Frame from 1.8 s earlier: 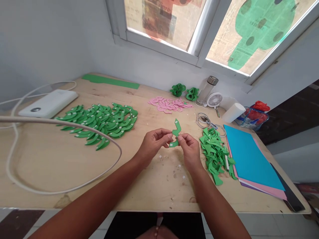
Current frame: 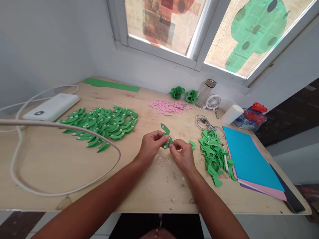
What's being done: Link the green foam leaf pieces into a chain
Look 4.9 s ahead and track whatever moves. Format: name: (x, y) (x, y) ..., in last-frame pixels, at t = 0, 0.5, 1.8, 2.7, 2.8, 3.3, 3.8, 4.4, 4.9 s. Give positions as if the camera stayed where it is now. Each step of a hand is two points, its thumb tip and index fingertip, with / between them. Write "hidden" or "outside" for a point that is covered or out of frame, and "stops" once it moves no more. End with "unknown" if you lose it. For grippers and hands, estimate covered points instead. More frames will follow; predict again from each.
curved green foam leaf piece with white dots: (166, 135) (168, 136) (170, 139) (171, 139) (171, 140) (171, 139) (169, 138) (174, 146) (171, 151)
left hand: (171, 136)/(168, 141) (173, 139)/(171, 143) (174, 141)/(173, 145) (175, 142)/(172, 147) (174, 142)/(172, 147) (174, 142)/(172, 147) (172, 139)/(169, 142) (177, 146)/(175, 148) (172, 138)/(170, 142)
right hand: (171, 146)/(170, 149) (173, 144)/(172, 147) (174, 146)/(172, 148) (174, 145)/(173, 149) (174, 145)/(173, 149) (174, 145)/(172, 148) (173, 146)/(173, 154) (175, 142)/(174, 143) (172, 144)/(170, 144)

